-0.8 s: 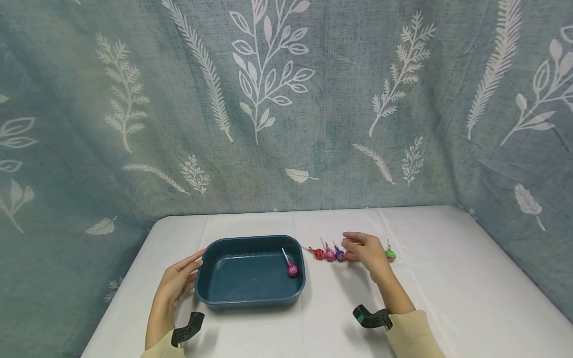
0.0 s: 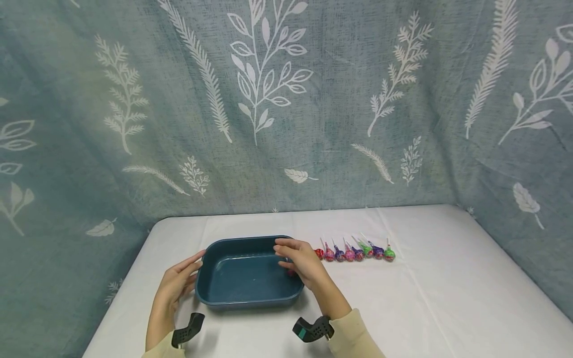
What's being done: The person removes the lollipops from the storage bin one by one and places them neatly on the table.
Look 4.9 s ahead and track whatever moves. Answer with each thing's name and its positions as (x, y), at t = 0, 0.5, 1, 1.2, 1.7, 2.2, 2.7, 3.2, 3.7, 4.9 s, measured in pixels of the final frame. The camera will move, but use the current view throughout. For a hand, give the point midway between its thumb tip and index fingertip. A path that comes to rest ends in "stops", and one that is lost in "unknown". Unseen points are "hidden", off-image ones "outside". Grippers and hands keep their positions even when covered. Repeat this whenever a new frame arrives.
pink lollipop with white stick: (291, 271) (291, 271) (287, 273) (281, 277) (274, 283) (272, 282) (271, 280) (267, 270) (272, 266) (331, 243)
right hand: (284, 240) (280, 244) (277, 246) (273, 252) (272, 265) (277, 269) (276, 266) (274, 256) (280, 251) (340, 230)

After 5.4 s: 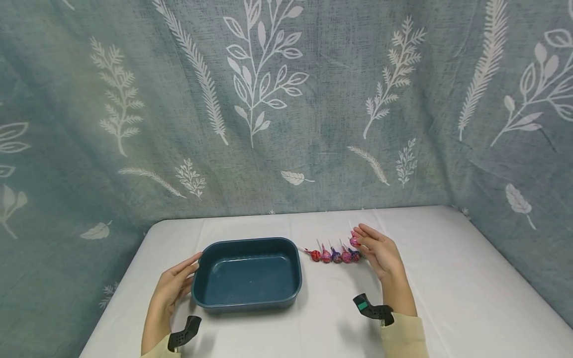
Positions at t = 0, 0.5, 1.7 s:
pink lollipop with white stick: (355, 241) (384, 243) (397, 257)
right hand: (365, 228) (393, 230) (403, 246)

